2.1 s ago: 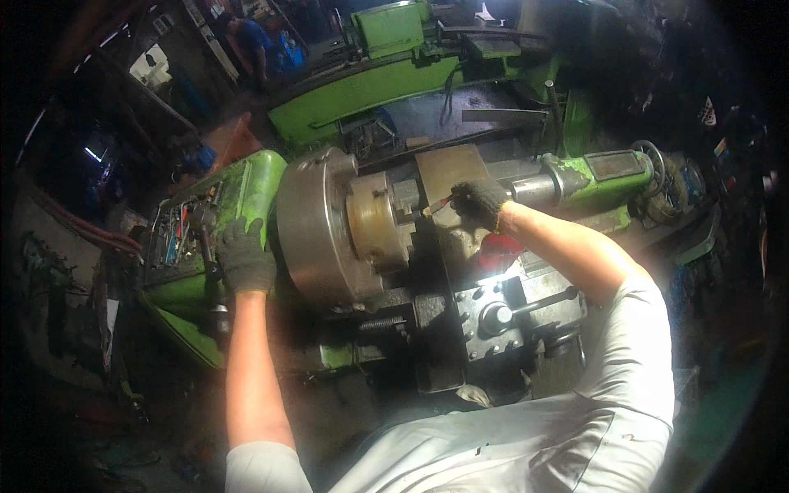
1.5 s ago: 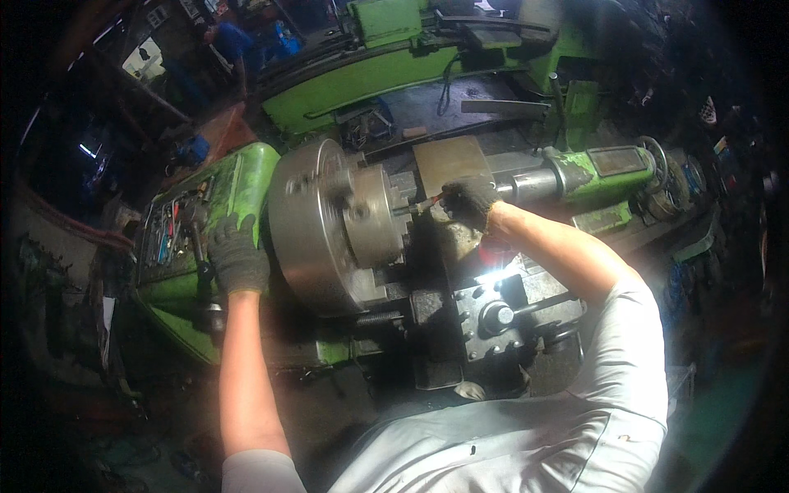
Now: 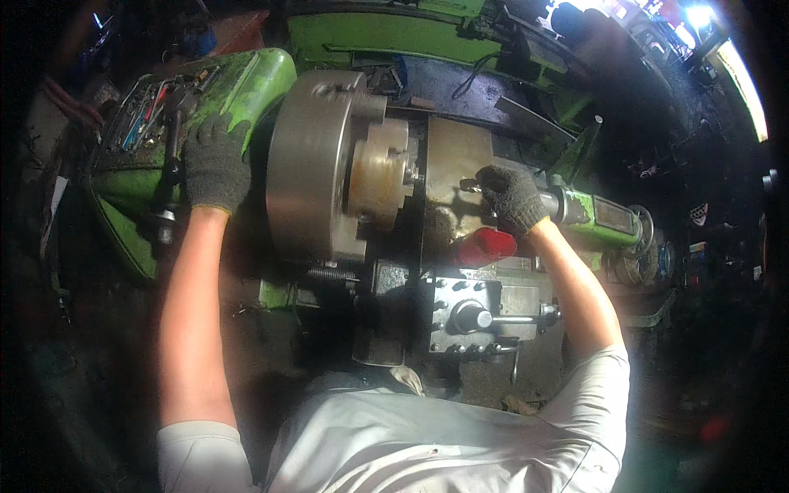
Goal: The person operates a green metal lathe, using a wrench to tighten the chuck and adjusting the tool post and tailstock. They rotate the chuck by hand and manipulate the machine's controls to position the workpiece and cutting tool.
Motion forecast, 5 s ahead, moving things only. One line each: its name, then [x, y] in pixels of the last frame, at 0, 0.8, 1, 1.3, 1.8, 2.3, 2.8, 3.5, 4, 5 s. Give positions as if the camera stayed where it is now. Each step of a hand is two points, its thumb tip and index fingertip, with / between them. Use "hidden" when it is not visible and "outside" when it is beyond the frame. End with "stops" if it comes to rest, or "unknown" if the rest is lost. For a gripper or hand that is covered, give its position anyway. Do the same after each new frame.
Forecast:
small red-handled brush: [473, 187] [478, 190] [478, 192] [476, 187] [549, 209] [507, 242] [492, 244] [504, 241] [508, 250] [522, 256]
left hand: [241, 150]/[242, 122] [237, 155]/[243, 122] [238, 155]/[244, 122] [240, 149]/[243, 122] [226, 151]/[237, 122] [211, 146]/[225, 122] [205, 143]/[216, 121] [217, 147]/[226, 121] [218, 146]/[232, 122] [223, 154]/[235, 123]
right hand: [484, 187]/[482, 178] [487, 215]/[487, 198] [492, 209]/[491, 197] [489, 208]/[491, 195] [572, 211]/[569, 203] [522, 254]/[520, 238] [497, 254]/[495, 241] [527, 245]/[525, 238] [528, 253]/[529, 247] [549, 251]/[541, 257]

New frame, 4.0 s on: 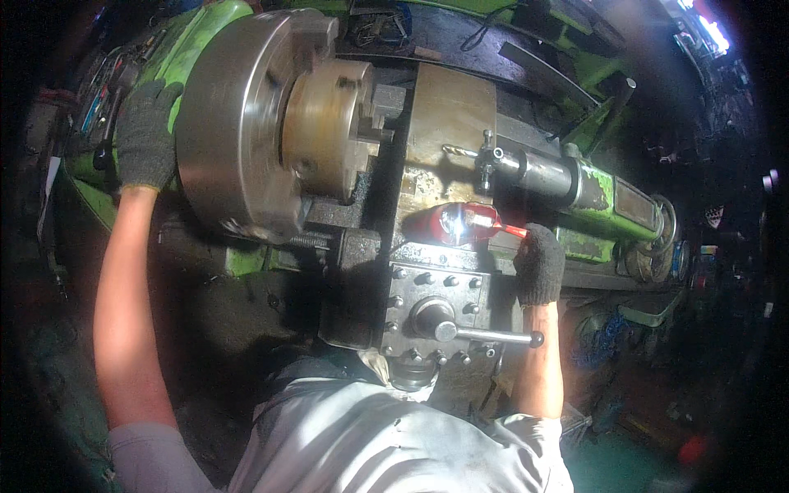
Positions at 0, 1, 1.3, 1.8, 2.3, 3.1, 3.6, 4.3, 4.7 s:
small red-handled brush: [503, 228] [520, 237] [546, 199] [500, 152] [485, 150] [482, 126] [436, 145] [464, 140] [458, 148]
left hand: [158, 115]/[171, 86] [168, 122]/[178, 87] [171, 120]/[179, 84] [168, 121]/[178, 84] [166, 119]/[177, 85] [168, 119]/[177, 86] [176, 117]/[179, 86] [177, 117]/[178, 86] [181, 112]/[182, 81]
right hand: [526, 235]/[528, 227] [552, 235]/[542, 241] [573, 210]/[560, 206] [512, 162]/[510, 161] [507, 159]/[502, 148] [515, 130]/[510, 120] [452, 130]/[454, 130] [462, 123]/[469, 124] [456, 130]/[464, 132]

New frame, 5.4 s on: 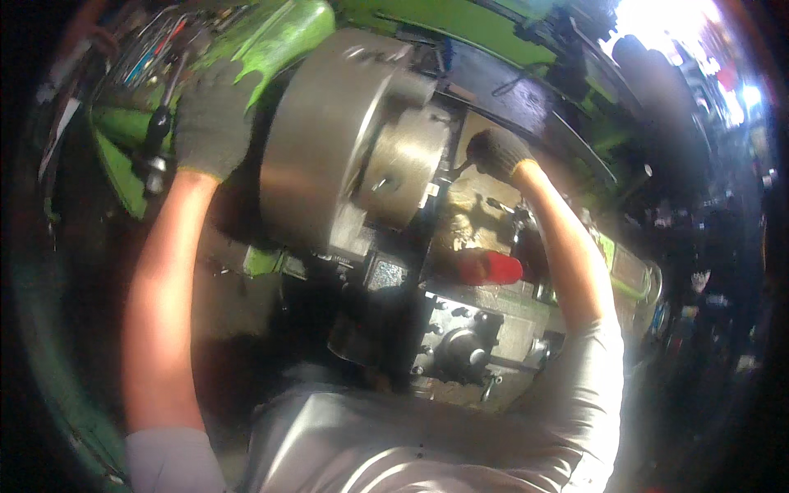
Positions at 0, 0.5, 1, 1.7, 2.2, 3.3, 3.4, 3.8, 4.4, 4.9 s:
small red-handled brush: [461, 169] [576, 253] hidden hidden hidden hidden hidden hidden hidden hidden
left hand: [238, 106]/[249, 74] [233, 107]/[245, 71] [251, 258]/[244, 240] [268, 399]/[269, 399] [331, 379]/[325, 363] [376, 310]/[366, 299] [379, 307]/[369, 292] [397, 299]/[391, 285] [440, 309]/[420, 294] [449, 314]/[429, 302]
right hand: [467, 153]/[473, 155] [596, 248]/[592, 241] [561, 305]/[561, 296] [489, 412]/[486, 404] [537, 380]/[540, 370] [633, 269]/[634, 264] [618, 309]/[619, 302] [651, 286]/[661, 283] [653, 274]/[651, 258] [655, 271]/[651, 257]

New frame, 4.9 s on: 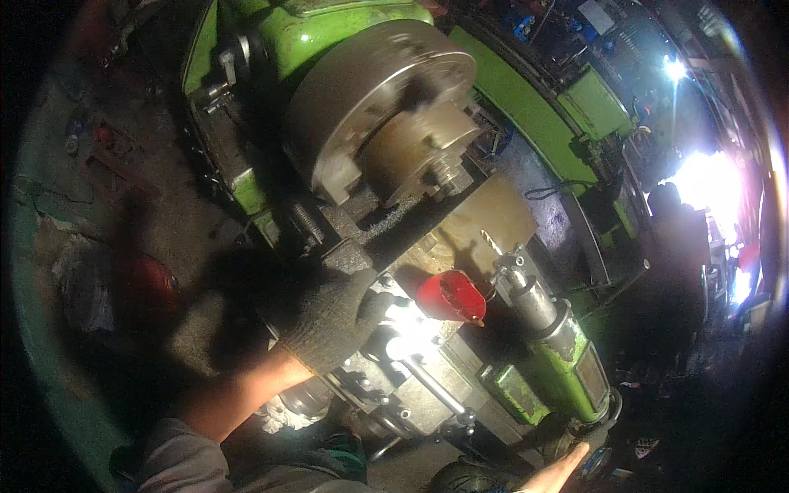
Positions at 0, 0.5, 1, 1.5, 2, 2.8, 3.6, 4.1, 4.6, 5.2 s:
metal tailstock handwheel: [604, 414] [605, 398] [602, 406] [604, 405] [604, 401] [595, 384] [596, 386] [594, 383] [598, 392] [598, 392]
left hand: [385, 296]/[370, 277] [382, 295]/[377, 267] [390, 299]/[380, 273] [387, 299]/[383, 271] [387, 300]/[375, 284] [424, 337]/[404, 312] [406, 304]/[383, 284] [423, 307]/[393, 291] [453, 323]/[428, 305] [440, 314]/[429, 294]
right hand: [615, 394]/[613, 381] [614, 393]/[615, 379] [610, 401]/[614, 388] [609, 402]/[620, 392] [612, 399]/[618, 387] [596, 395]/[599, 387] [598, 396]/[586, 387] [585, 395]/[586, 392] [472, 450]/[473, 450] [532, 441]/[541, 435]

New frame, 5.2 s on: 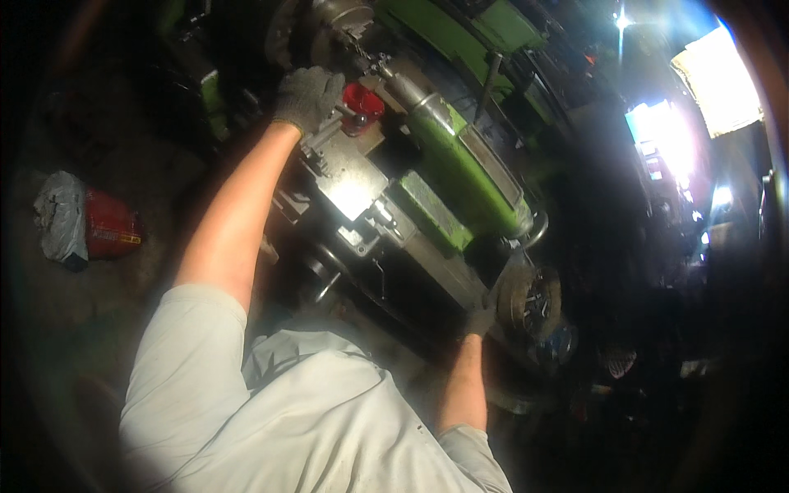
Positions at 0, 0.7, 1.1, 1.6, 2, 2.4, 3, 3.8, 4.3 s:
metal tailstock handwheel: [528, 234] [502, 233] [515, 233] [511, 235] [513, 237] [512, 236] [521, 234] [525, 233] [509, 236]
left hand: [337, 88]/[331, 83] [296, 86]/[289, 89] [295, 82]/[289, 84] [300, 84]/[295, 86] [301, 84]/[297, 84] [294, 84]/[289, 85] [296, 85]/[291, 84] [280, 81]/[274, 86] [287, 79]/[280, 85]
right hand: [474, 296]/[484, 293] [473, 250]/[476, 246] [524, 218]/[522, 216] [503, 233]/[506, 230] [513, 217]/[517, 215] [499, 220]/[502, 218] [516, 247]/[518, 240] [530, 234]/[532, 233] [483, 247]/[485, 239]

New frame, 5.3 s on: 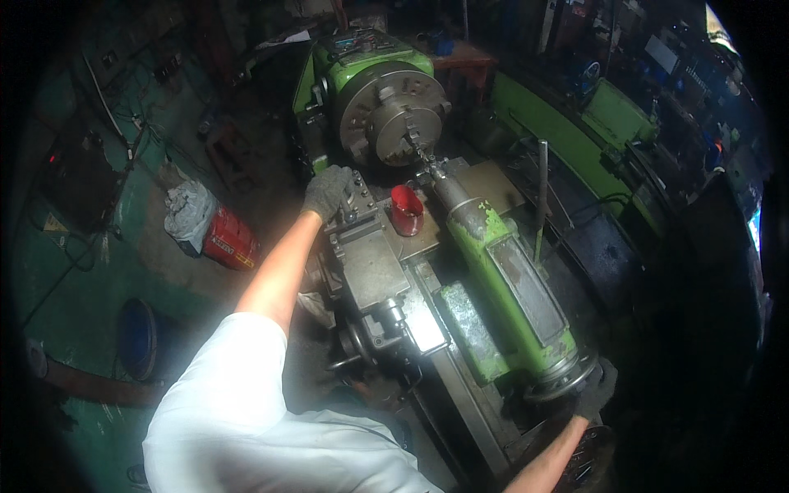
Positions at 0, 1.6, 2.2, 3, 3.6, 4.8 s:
right hand: [592, 370]/[595, 364] [343, 324]/[363, 319] [371, 197]/[383, 201] [401, 213]/[414, 228] [401, 211]/[415, 227] [379, 281]/[390, 284]

